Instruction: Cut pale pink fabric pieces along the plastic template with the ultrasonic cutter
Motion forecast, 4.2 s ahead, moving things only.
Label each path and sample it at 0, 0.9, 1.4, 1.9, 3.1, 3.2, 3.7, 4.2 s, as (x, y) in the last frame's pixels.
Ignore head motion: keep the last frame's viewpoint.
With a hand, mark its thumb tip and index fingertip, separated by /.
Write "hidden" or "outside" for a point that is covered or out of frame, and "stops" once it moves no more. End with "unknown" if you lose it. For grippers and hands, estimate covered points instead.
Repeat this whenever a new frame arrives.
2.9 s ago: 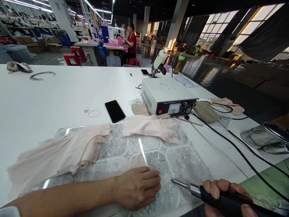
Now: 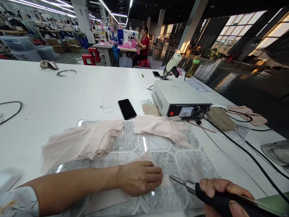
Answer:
black handheld ultrasonic cutter: hidden (233, 205) hidden hidden (248, 205) (247, 204) (241, 201) (232, 205)
left hand: (157, 188)/(160, 183) (157, 187)/(161, 182) (157, 186)/(161, 183) (158, 187)/(161, 183) (155, 177)/(156, 180) (155, 177)/(156, 180) (156, 178)/(157, 184) (157, 177)/(157, 183)

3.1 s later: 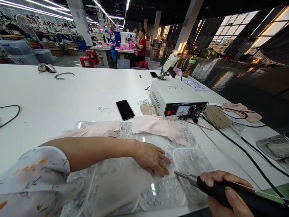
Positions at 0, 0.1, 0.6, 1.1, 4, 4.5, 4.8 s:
black handheld ultrasonic cutter: (239, 197) (238, 196) (233, 194) (223, 197) (231, 200) (261, 216) outside
single sheer pale pink fabric piece: (126, 181) (126, 181) (126, 181) (126, 181) (130, 185) (140, 168) (144, 165)
left hand: (153, 176)/(154, 178) (153, 176)/(154, 178) (154, 176)/(155, 183) (155, 176)/(155, 181) (151, 178)/(151, 172) (159, 186)/(161, 177) (159, 186)/(164, 179)
right hand: (224, 182)/(228, 183) (224, 181)/(228, 183) (229, 185)/(228, 185) (222, 190)/(217, 187) (218, 187)/(216, 186) unknown

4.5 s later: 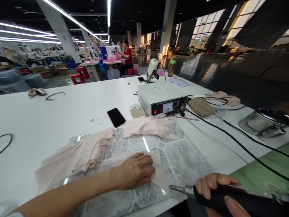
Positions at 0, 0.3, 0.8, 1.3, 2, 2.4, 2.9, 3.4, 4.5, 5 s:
black handheld ultrasonic cutter: (225, 185) (241, 190) (233, 184) (231, 181) (218, 173) (216, 172) (211, 173) (210, 171) (208, 163) (206, 161)
left hand: (152, 182)/(154, 173) (151, 182)/(156, 175) (149, 180)/(155, 175) (149, 180)/(155, 174) (150, 164)/(162, 165) (153, 164)/(161, 164) stops

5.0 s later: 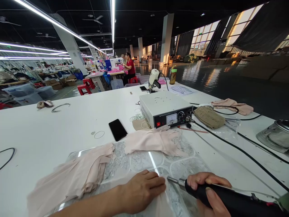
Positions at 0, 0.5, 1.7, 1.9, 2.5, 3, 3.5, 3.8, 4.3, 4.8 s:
black handheld ultrasonic cutter: (228, 200) (226, 198) (241, 206) (242, 205) (240, 203) (241, 203) (236, 199) (236, 199) (235, 211) (232, 205)
left hand: (160, 193)/(167, 188) (160, 193)/(167, 188) (164, 193)/(170, 191) (165, 193)/(171, 193) (168, 199)/(174, 198) (170, 199)/(174, 197) (162, 199)/(168, 195) (165, 201)/(170, 197) (165, 203)/(169, 200) (165, 203)/(169, 201)
right hand: (208, 182)/(211, 186) (202, 180)/(206, 183) (211, 183)/(210, 181) (210, 182)/(210, 180) (207, 181)/(208, 178) (209, 181)/(208, 177) (207, 180)/(207, 176) (208, 179)/(208, 175) (220, 196)/(220, 193) (210, 186)/(212, 182)

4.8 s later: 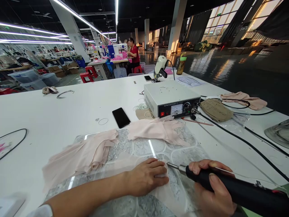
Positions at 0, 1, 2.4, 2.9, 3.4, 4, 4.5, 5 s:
black handheld ultrasonic cutter: (230, 188) (230, 186) (240, 191) (241, 194) (254, 205) (251, 206) outside (257, 211)
left hand: (164, 183)/(167, 181) (162, 182)/(167, 181) (162, 183)/(168, 181) (163, 182)/(168, 181) (163, 181)/(169, 181) (164, 181)/(167, 181) (160, 181)/(164, 180) (159, 191)/(165, 188)
right hand: (210, 171)/(212, 168) (207, 167)/(210, 165) (212, 171)/(213, 171) (216, 177)/(214, 177) (226, 183)/(222, 182) (221, 185)/(219, 185) (236, 195)/(229, 191) (229, 192)/(222, 187)

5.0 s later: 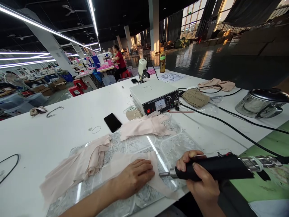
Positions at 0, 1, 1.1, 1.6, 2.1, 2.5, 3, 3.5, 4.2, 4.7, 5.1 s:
black handheld ultrasonic cutter: (214, 169) (214, 172) (215, 171) (217, 172) (220, 177) (215, 177) (202, 173) (197, 170) (191, 169) (192, 169) (197, 172)
left hand: (151, 179)/(156, 175) (151, 183)/(157, 181) (152, 184)/(157, 182) (152, 185)/(157, 183) (152, 187)/(161, 184) (151, 189)/(159, 188) (153, 192)/(158, 190) stops
right hand: (196, 161)/(192, 159) (198, 166)/(193, 164) (197, 166)/(193, 163) (197, 167)/(193, 164) (199, 169)/(196, 166) (196, 168)/(193, 164) (190, 163)/(189, 162) (188, 160)/(188, 159) (182, 159)/(183, 157) (178, 161)/(182, 161) (185, 165)/(185, 164)

